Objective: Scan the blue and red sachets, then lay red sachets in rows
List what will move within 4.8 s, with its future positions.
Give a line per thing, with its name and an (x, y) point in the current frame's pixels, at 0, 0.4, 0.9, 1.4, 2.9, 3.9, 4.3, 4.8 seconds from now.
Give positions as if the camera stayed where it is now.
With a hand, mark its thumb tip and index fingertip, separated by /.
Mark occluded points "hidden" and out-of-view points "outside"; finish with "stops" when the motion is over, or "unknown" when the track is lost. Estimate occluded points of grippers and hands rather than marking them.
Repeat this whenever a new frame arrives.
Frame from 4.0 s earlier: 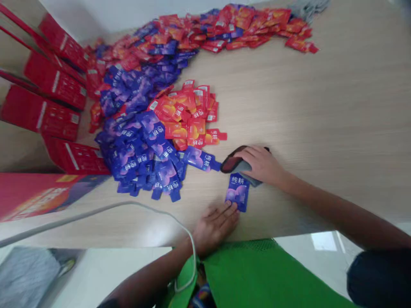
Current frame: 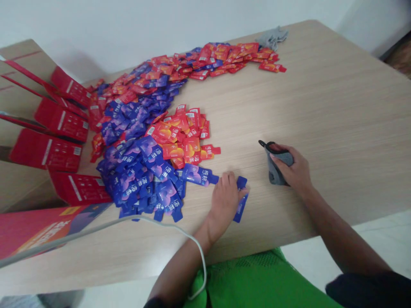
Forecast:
dark sunglasses with grey cloth: (277, 161) (273, 164) (272, 166) (257, 183) (232, 214) (255, 158) stops
blue sachet: (240, 198) (240, 184) (231, 195) (234, 196) (234, 196) (233, 202) (221, 193) (138, 163)
left hand: (246, 192)/(234, 177) (246, 188)/(248, 185) (235, 228)/(240, 220) (241, 246)/(241, 227) (235, 241)/(238, 231) (242, 213)/(230, 200) (218, 207)/(216, 193) (138, 166)/(127, 161)
right hand: (273, 158)/(275, 147) (269, 160)/(270, 149) (267, 163)/(267, 151) (259, 188)/(250, 174) (236, 217)/(223, 211) (251, 156)/(250, 146) stops

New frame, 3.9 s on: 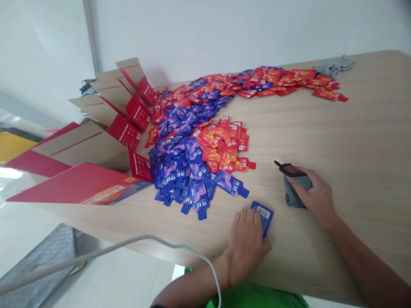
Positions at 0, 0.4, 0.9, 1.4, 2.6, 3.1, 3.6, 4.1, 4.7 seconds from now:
dark sunglasses with grey cloth: (295, 182) (295, 184) (295, 185) (294, 185) (303, 178) (300, 178) (296, 177) (310, 174) (310, 175)
blue sachet: (261, 220) (250, 206) (185, 156) (187, 152) hidden hidden hidden hidden hidden
blue sachet: hidden hidden hidden hidden hidden hidden (234, 89) (297, 196) (286, 224)
left hand: (268, 235)/(258, 217) (245, 218)/(244, 204) (187, 159)/(177, 153) (187, 157)/(171, 146) (235, 112)/(231, 107) (220, 106)/(217, 103) (237, 91)/(231, 94) (277, 198)/(267, 190) (273, 256)/(273, 237)
right hand: (291, 179)/(291, 169) (290, 178)/(293, 168) (291, 179)/(292, 170) (289, 180)/(290, 171) (302, 173)/(296, 168) unknown

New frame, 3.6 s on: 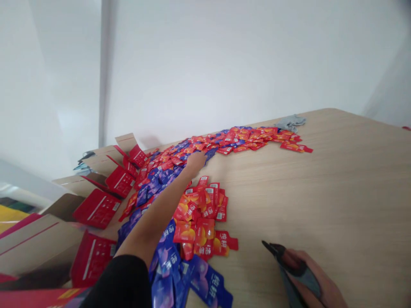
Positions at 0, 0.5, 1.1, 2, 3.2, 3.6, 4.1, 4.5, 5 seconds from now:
dark sunglasses with grey cloth: (292, 270) (307, 265) (308, 266) (262, 282) outside outside outside outside (278, 284)
blue sachet: (207, 156) outside outside outside stops
left hand: (210, 157)/(206, 159) outside/(258, 300) outside outside outside outside outside outside outside
right hand: (292, 275)/(282, 253) (302, 256)/(299, 238) (299, 258)/(299, 239) (268, 294)/(252, 268) outside outside/(260, 305) outside/(257, 291) outside (276, 286)/(268, 260)

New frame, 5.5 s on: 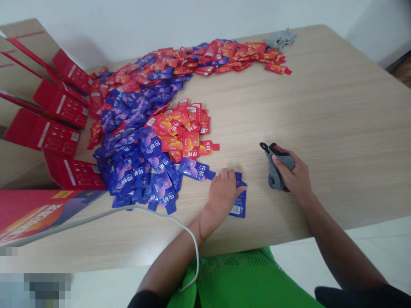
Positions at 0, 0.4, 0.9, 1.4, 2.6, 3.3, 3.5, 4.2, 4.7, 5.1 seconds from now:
dark sunglasses with grey cloth: (277, 164) (278, 165) (269, 169) (249, 184) (229, 161) (232, 160) (230, 204) (255, 158) (259, 157) (260, 159)
blue sachet: (238, 196) (243, 189) (234, 195) (226, 195) (226, 195) (226, 195) (226, 195) (230, 197) (233, 188) (182, 165)
left hand: (243, 189)/(233, 176) (247, 193)/(247, 192) (236, 230)/(240, 217) (233, 234)/(237, 223) (232, 235)/(237, 225) (230, 234)/(235, 225) (230, 234)/(234, 229) (245, 221)/(233, 200) (228, 203)/(226, 183) (172, 168)/(166, 157)
right hand: (274, 158)/(275, 149) (273, 158)/(273, 149) (263, 165)/(262, 154) (249, 191)/(244, 177) (234, 167)/(224, 156) (236, 167)/(226, 155) (237, 206)/(223, 196) (252, 154)/(252, 144) stops

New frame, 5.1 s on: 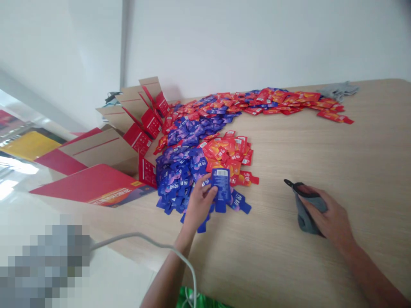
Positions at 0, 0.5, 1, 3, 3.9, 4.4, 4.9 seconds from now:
dark sunglasses with grey cloth: (309, 206) (306, 206) (305, 199) (311, 192) (325, 187) (320, 196) (271, 238)
blue sachet: (221, 187) (203, 150) stops
blue sachet: hidden hidden hidden (246, 106) (293, 237) (273, 247) (273, 247)
left hand: (218, 187)/(212, 176) (204, 162)/(193, 152) (291, 215)/(288, 220) (243, 114)/(241, 111) (271, 221)/(270, 205) (280, 301)/(283, 283) (271, 296)/(281, 282)
right hand: (303, 198)/(303, 188) (300, 200)/(299, 190) (303, 190)/(302, 182) (311, 184)/(304, 180) (326, 182)/(327, 174) (315, 189)/(319, 178) (272, 246)/(260, 231)

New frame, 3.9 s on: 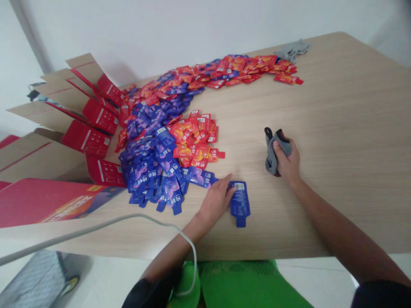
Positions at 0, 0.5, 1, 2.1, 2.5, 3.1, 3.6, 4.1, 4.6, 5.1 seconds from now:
dark sunglasses with grey cloth: (275, 150) (270, 158) (237, 204) (240, 165) (237, 198) (236, 217) (243, 189) (238, 177) (263, 165) (266, 164)
blue sachet: (240, 201) (221, 215) (221, 215) (221, 215) (221, 215) (221, 215) (221, 215) (221, 215) (229, 205) (237, 201)
left hand: (234, 190)/(233, 176) (244, 248)/(246, 234) (238, 247)/(246, 234) (239, 245)/(245, 234) (239, 246)/(245, 238) (237, 244)/(245, 238) (239, 246)/(244, 238) (238, 246)/(244, 238) (252, 226)/(239, 199) (239, 217)/(239, 193)
right hand: (275, 145)/(277, 138) (265, 153)/(268, 143) (237, 210)/(227, 201) (245, 172)/(235, 160) (238, 202)/(229, 192) (239, 221)/(228, 214) (247, 192)/(235, 179) (240, 181)/(232, 171) (259, 164)/(260, 152) (260, 158)/(262, 148)

